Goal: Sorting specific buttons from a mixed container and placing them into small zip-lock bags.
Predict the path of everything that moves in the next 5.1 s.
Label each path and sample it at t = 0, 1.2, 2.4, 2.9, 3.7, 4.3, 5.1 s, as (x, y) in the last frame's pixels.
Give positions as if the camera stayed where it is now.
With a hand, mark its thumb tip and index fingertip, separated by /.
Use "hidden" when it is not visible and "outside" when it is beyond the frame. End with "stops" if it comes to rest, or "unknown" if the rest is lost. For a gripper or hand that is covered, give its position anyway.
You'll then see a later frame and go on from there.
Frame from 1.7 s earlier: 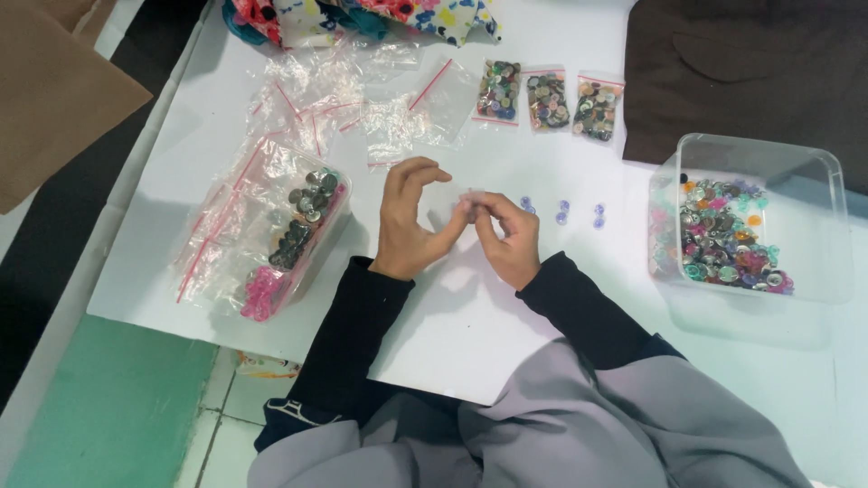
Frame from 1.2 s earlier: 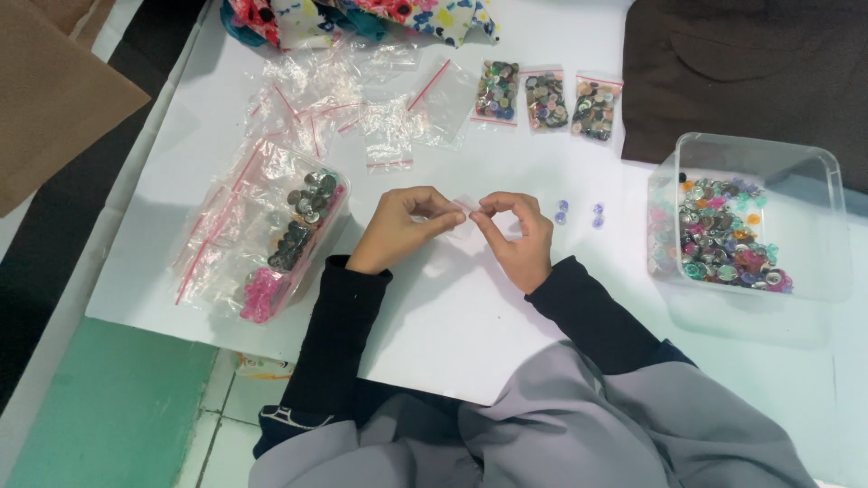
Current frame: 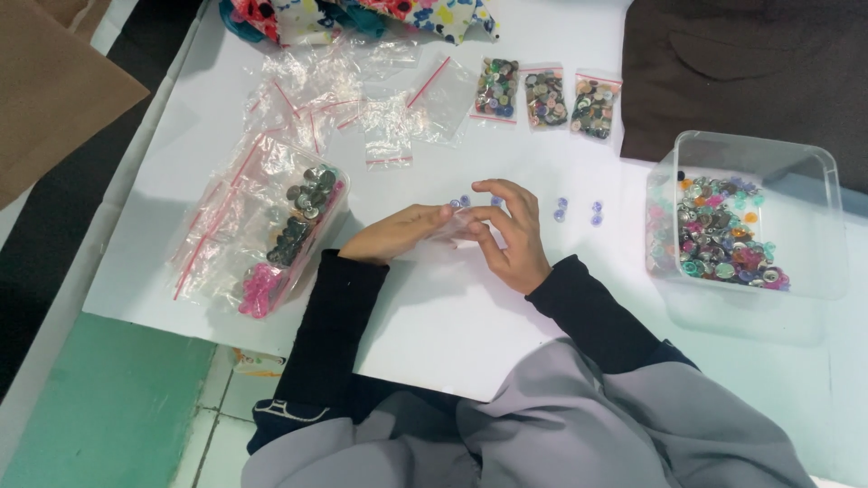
small clear zip-lock bag: (450, 226) (454, 217) (458, 222) (457, 226) (480, 191) (491, 212) (488, 197)
pair of purple buttons: (460, 202) (487, 199) hidden hidden hidden hidden hidden
pair of purple buttons: (526, 203) (526, 203) (526, 203) (526, 203) (543, 176) (534, 177) hidden
left hand: (453, 202)/(479, 221) (453, 202)/(482, 198) (458, 199)/(491, 206) (463, 196)/(493, 206) (478, 151)/(516, 172) (500, 180)/(532, 193) (484, 157)/(525, 174)
right hand: (473, 222)/(468, 222) (493, 196)/(484, 183) (488, 203)/(483, 186) (485, 208)/(481, 192) (545, 185)/(536, 169) (527, 185)/(530, 168) (549, 220)/(548, 214)

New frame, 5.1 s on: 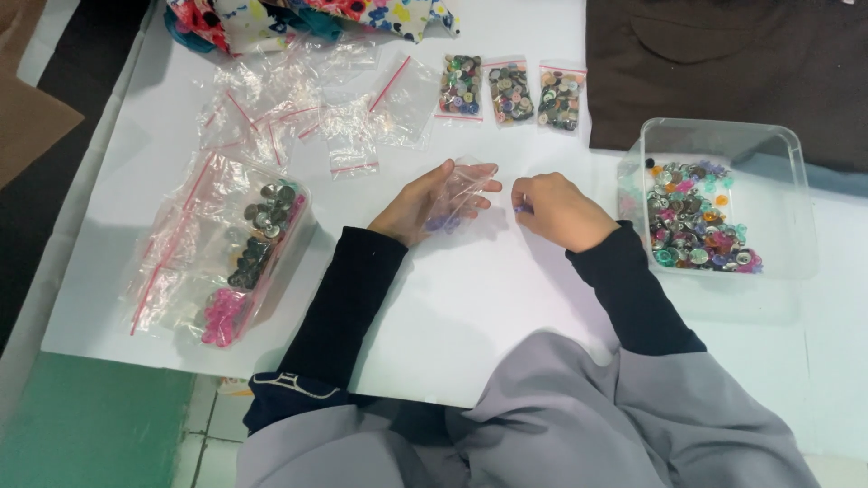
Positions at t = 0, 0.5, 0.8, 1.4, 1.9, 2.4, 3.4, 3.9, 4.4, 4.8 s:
small clear zip-lock bag: (456, 198) (469, 222) (469, 213) (471, 211) (472, 215) (472, 208) (500, 164) (501, 166) stops
pair of purple buttons: (523, 206) (492, 202) hidden hidden hidden hidden hidden hidden hidden hidden
left hand: (447, 157)/(493, 171) (475, 188)/(513, 205) (464, 171)/(509, 189) (464, 172)/(511, 191) (465, 173)/(513, 196) (455, 153)/(501, 185) (491, 192)/(488, 180) (496, 203)/(492, 193) (494, 198)/(490, 196) (499, 195)/(497, 187)
right hand: (522, 215)/(521, 209) (503, 199)/(496, 180) (555, 186)/(552, 163) (526, 173)/(519, 152) (504, 185)/(491, 172) (503, 170)/(496, 146) (498, 188)/(496, 180) (498, 191)/(495, 173) stops

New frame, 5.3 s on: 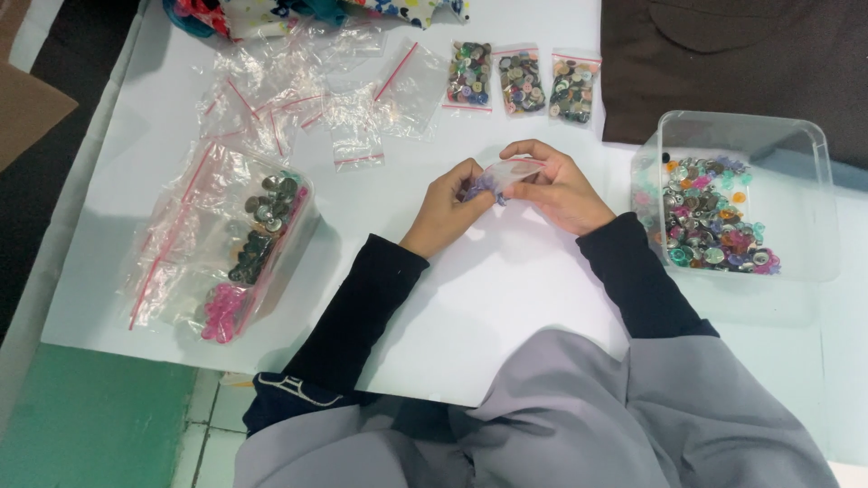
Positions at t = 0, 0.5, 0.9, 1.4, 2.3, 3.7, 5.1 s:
small clear zip-lock bag: (503, 178) (497, 171) (494, 164) (499, 175) (522, 184) (520, 176) (521, 166)
right hand: (505, 196)/(501, 158) (506, 194)/(502, 161) (507, 207)/(509, 173) (504, 210)/(505, 185) (516, 176)/(508, 168) (516, 191)/(510, 155) (512, 199)/(511, 160)

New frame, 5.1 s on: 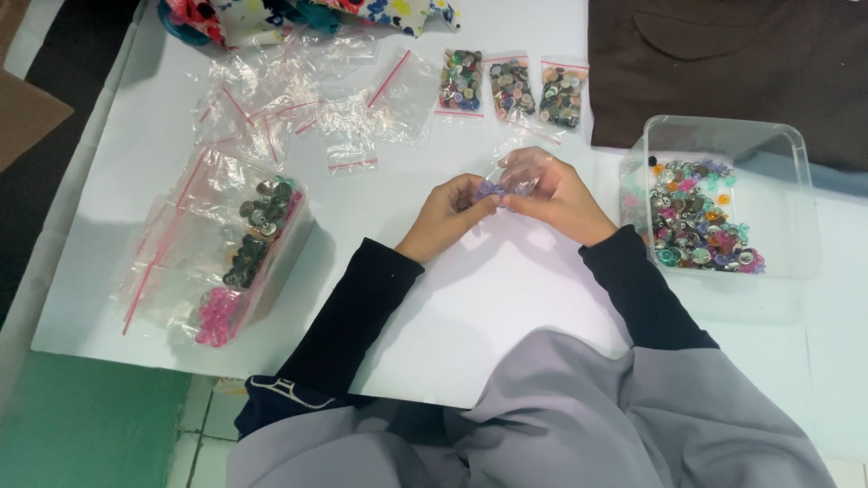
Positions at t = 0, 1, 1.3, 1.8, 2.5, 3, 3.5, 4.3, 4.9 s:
small clear zip-lock bag: (513, 171) (513, 171) (517, 176) (511, 175) (512, 185) (495, 224) stops
left hand: (497, 200)/(495, 196) (494, 205)/(493, 188) (496, 208)/(493, 179) (504, 212)/(500, 204) (490, 193)/(491, 190) (492, 233)/(480, 225) (476, 189)/(474, 194) stops
right hand: (504, 203)/(503, 165) (511, 194)/(507, 183) (511, 191)/(506, 167) (507, 197)/(509, 181) (505, 202)/(500, 177) (499, 201)/(499, 204) (503, 191)/(502, 201) (510, 186)/(508, 197) (512, 188)/(509, 197)

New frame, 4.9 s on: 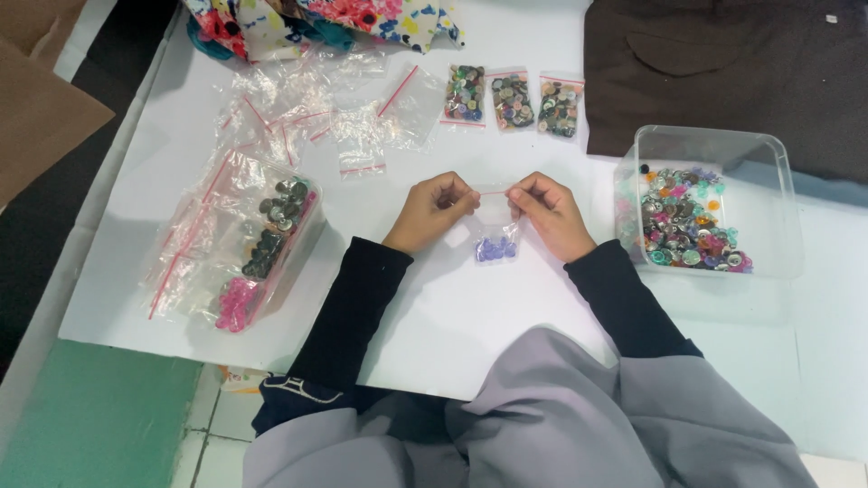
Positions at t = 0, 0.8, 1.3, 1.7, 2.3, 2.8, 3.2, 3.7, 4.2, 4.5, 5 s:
small clear zip-lock bag: (496, 226) (455, 216) (254, 228) (241, 236) (249, 234) (242, 236) (235, 241) stops
left hand: (478, 197)/(476, 201) (444, 245)/(435, 231) (218, 265)/(203, 277) (213, 271)/(206, 267) (264, 284)/(234, 258) (267, 278)/(230, 252) (387, 266)/(376, 244) (497, 257)/(490, 216) (670, 258)/(674, 168) (668, 242)/(662, 192) (649, 207)/(643, 221)
right hand: (513, 192)/(510, 200) (469, 233)/(464, 234) (254, 235)/(239, 197) (236, 234)/(222, 231) (267, 263)/(228, 243) (277, 263)/(240, 228) (395, 250)/(379, 219) (514, 261)/(511, 245) (684, 248)/(708, 172) (666, 255)/(674, 191) (691, 231)/(672, 200)

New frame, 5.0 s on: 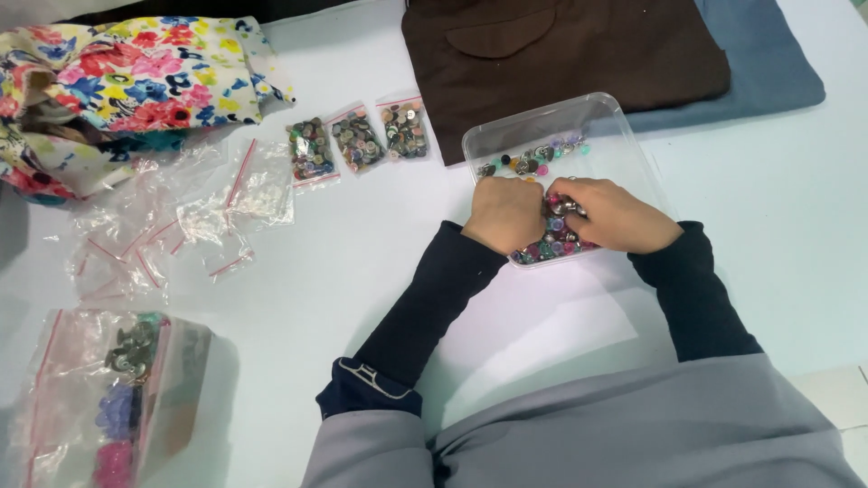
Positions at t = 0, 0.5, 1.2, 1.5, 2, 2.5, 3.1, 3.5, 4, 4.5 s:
teal button: hidden hidden hidden hidden hidden hidden (432, 221) (395, 239) (400, 243) (405, 240)
teal button: hidden hidden hidden hidden hidden hidden (477, 278) (426, 236) (430, 233) (431, 231)
left hand: (529, 200)/(529, 214) (533, 184)/(546, 172) (536, 222)/(533, 215) (525, 218)/(526, 214) (531, 210)/(535, 202) (543, 202)/(535, 198) (435, 229)/(430, 216) (395, 247)/(387, 240) (402, 248)/(388, 243) (403, 249)/(388, 224)
right hand: (568, 215)/(542, 189) (563, 167)/(568, 170) (574, 242)/(564, 226) (575, 207)/(563, 198) (559, 230)/(549, 218) (561, 217)/(557, 210) (476, 278)/(469, 279) (425, 248)/(417, 235) (424, 240)/(417, 228) (417, 254)/(401, 241)

